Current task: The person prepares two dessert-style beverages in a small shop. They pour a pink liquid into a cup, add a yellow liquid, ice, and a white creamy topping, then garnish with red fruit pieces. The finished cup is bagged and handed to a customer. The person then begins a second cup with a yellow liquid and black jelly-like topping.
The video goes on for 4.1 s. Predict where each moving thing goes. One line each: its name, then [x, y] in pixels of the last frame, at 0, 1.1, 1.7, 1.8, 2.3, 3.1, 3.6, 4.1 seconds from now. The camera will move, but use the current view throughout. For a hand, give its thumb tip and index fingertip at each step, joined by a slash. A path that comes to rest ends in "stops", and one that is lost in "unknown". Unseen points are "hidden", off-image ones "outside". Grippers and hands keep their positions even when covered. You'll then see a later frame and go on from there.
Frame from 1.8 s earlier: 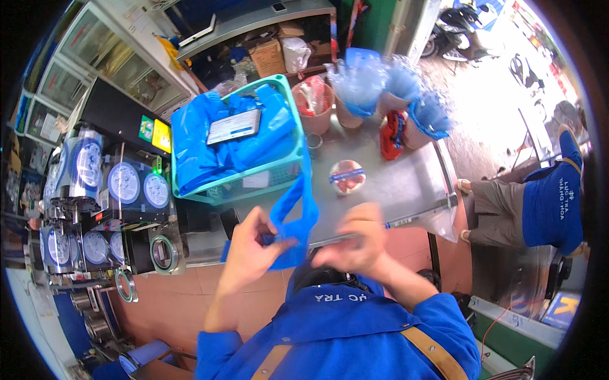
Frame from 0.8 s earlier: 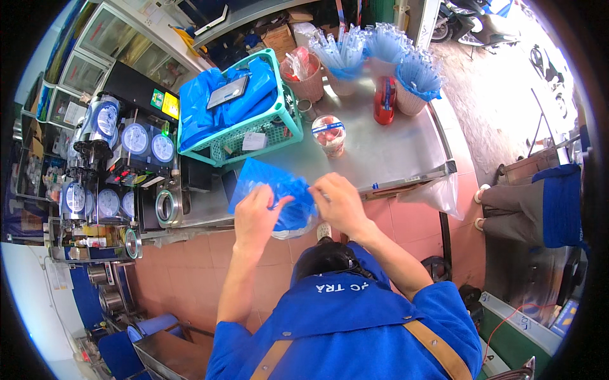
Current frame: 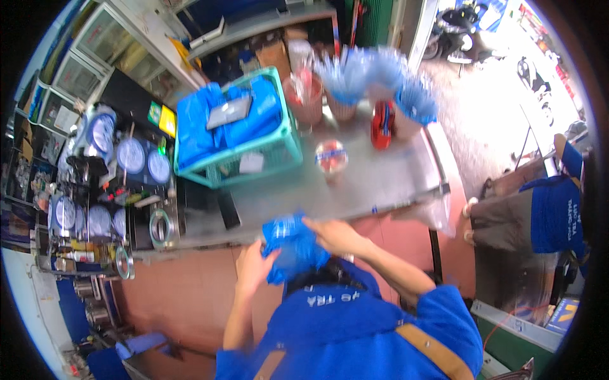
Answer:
blue plastic bag: [293, 249] [293, 221] [300, 198] [300, 203] [309, 175] [307, 186] [308, 186] [314, 183]
sealed dessert cup with red fruit: [331, 159] [295, 204] [292, 173] [291, 174] [302, 174] [310, 175] stops
left hand: [278, 252]/[264, 247] [271, 183]/[282, 196] [304, 218]/[276, 173] [299, 217]/[284, 179] [320, 198]/[306, 163] [284, 187]/[277, 189] [284, 193]/[283, 187] [277, 183]/[277, 182]
right hand: [315, 241]/[308, 216] [312, 195]/[278, 181] [324, 188]/[272, 155] [322, 191]/[270, 157] [324, 190]/[300, 165] [380, 125]/[384, 125] [395, 75]/[396, 71] [297, 49]/[298, 47]

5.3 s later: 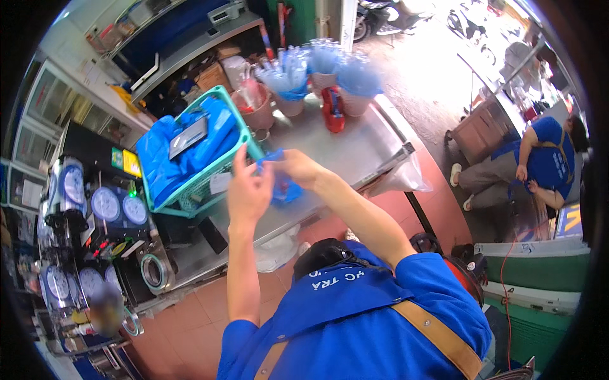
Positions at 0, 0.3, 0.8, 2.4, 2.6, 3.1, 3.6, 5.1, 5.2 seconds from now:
blue plastic bag: [280, 182] [329, 163] [449, 118] [446, 11] [449, 10] [466, 12] [471, 10] hidden hidden
left hand: [267, 171]/[254, 147] [297, 166]/[304, 162] [430, 134]/[434, 144] [440, 19]/[443, 24] [440, 14]/[444, 19] [462, 16]/[465, 20] [467, 14]/[469, 17] [472, 43]/[471, 43] [473, 44]/[472, 45]
right hand: [267, 161]/[267, 170] [391, 113]/[373, 143] [491, 81]/[479, 86] [454, 1]/[449, 1] [457, 2]/[452, 1] [470, 4]/[467, 4] [474, 3]/[471, 4] [445, 28]/[444, 29] [446, 29]/[445, 30]

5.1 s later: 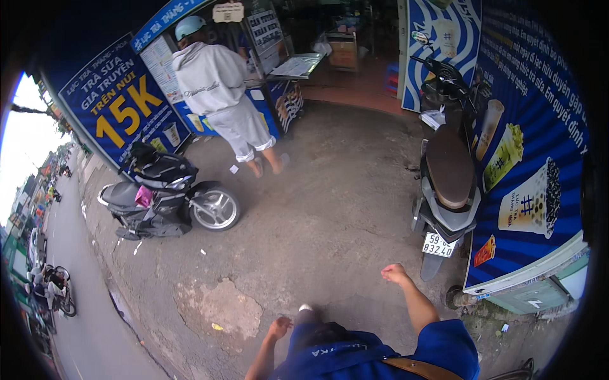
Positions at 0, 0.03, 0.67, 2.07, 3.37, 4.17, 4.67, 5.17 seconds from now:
left hand: [292, 325]/[295, 322] [289, 322]/[292, 321] [337, 150]/[337, 153] [322, 83]/[323, 85] [296, 32]/[295, 33] [290, 23]/[289, 23] [290, 18]/[287, 18] [290, 17]/[289, 17]
right hand: [387, 277]/[388, 278] [386, 269]/[386, 270] [397, 233]/[397, 238] [336, 50]/[339, 53] [334, 48]/[334, 50] [296, 20]/[295, 20] [290, 17]/[289, 17] [291, 16]/[289, 16]

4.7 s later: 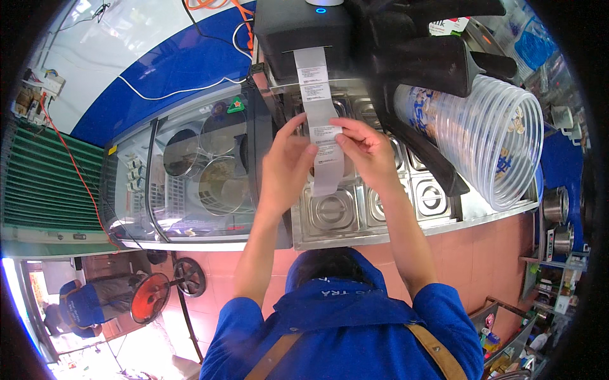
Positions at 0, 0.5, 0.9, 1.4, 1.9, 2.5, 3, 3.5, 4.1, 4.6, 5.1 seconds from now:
label backing strip: [321, 122] [324, 120] [321, 122] [324, 130] [321, 124] [315, 75] stops
white order sticker: [325, 133] [327, 137] [325, 147] [358, 164] [429, 249] [485, 222] [545, 200] [539, 199] hidden hidden [258, 376]
white order sticker: [327, 153] [328, 158] [323, 163] [327, 160] [317, 135] [420, 252] [504, 217] [512, 205] hidden [480, 361] [260, 367]
clear plastic cup: hidden hidden hidden hidden hidden hidden hidden hidden hidden [456, 376] [268, 375]
clear plastic cup: hidden hidden hidden hidden hidden hidden hidden outside hidden outside [241, 375]
left hand: [313, 150]/[302, 120] [315, 149]/[314, 133] [320, 170]/[319, 148] [319, 170]/[317, 150] [313, 144]/[308, 130] [407, 267]/[413, 250] unknown
right hand: [338, 140]/[331, 121] [338, 147]/[333, 124] [334, 153]/[331, 142] [378, 189]/[365, 173] [449, 265]/[435, 248] [460, 282]/[481, 223] [507, 234]/[537, 201] [514, 227]/[533, 202] unknown

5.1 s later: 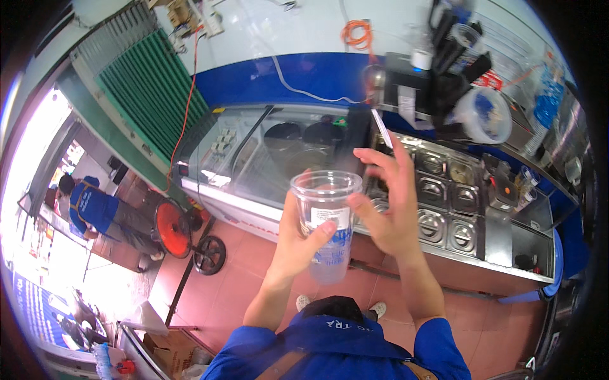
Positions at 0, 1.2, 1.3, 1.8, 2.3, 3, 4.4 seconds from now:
white order sticker: [382, 128] [219, 140] [224, 138] [227, 148] [231, 137] [259, 142] hidden
white order sticker: [330, 218] [224, 169] [229, 162] [223, 164] [225, 151] [253, 157] hidden
clear plastic cup: [327, 237] [220, 174] [224, 167] [223, 172] [222, 158] [248, 166] [266, 167]
clear plastic cup: [326, 195] [211, 143] [217, 137] [225, 148] [227, 137] [256, 140] [264, 188]
sliding glass freezer lid: [295, 152] [295, 152] [295, 152] [300, 161] [276, 157] [236, 140] [236, 140]
clear measuring jug: hidden hidden hidden hidden hidden [296, 154] [324, 184]
left hand: [332, 219]/[307, 172] [228, 171]/[206, 154] [230, 164]/[215, 148] [221, 162]/[222, 159] [223, 149]/[226, 146] [249, 156]/[250, 152] [242, 168]/[253, 174]
right hand: [349, 198]/[385, 134] [212, 145]/[224, 128] [221, 136]/[233, 125] [346, 166]/[360, 167] [310, 154]/[324, 164] [255, 134]/[265, 136] [336, 192]/[339, 185]

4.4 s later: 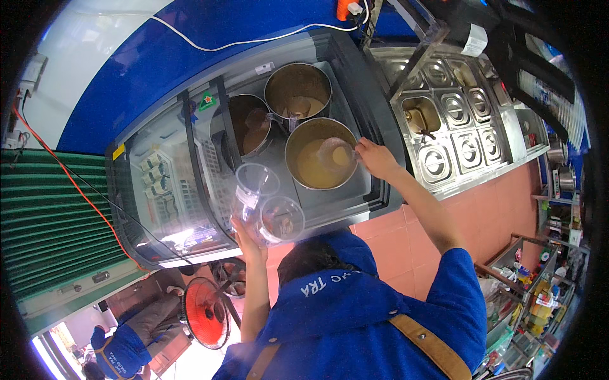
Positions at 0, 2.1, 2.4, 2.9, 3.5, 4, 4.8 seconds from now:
clear plastic cup: [254, 188] [274, 175] [255, 184] [257, 182] [309, 148] [315, 140] [317, 144]
clear plastic cup: [281, 219] [287, 209] [272, 216] [273, 214] [319, 189] [330, 175] [326, 193]
clear measuring jug: [336, 155] [334, 120] [322, 141] [330, 140] [347, 102] [333, 112] [342, 93]
left hand: [231, 220]/[243, 207] [257, 206]/[281, 195] [242, 218]/[266, 204] [241, 216]/[264, 201] [279, 177]/[314, 166] [285, 172]/[317, 161] [290, 172]/[320, 163]
right hand: [360, 159]/[357, 148] [372, 120]/[367, 125] [329, 138]/[335, 138] [350, 135]/[351, 140] [383, 120]/[382, 119] [356, 144]/[362, 132] [372, 128]/[375, 118]

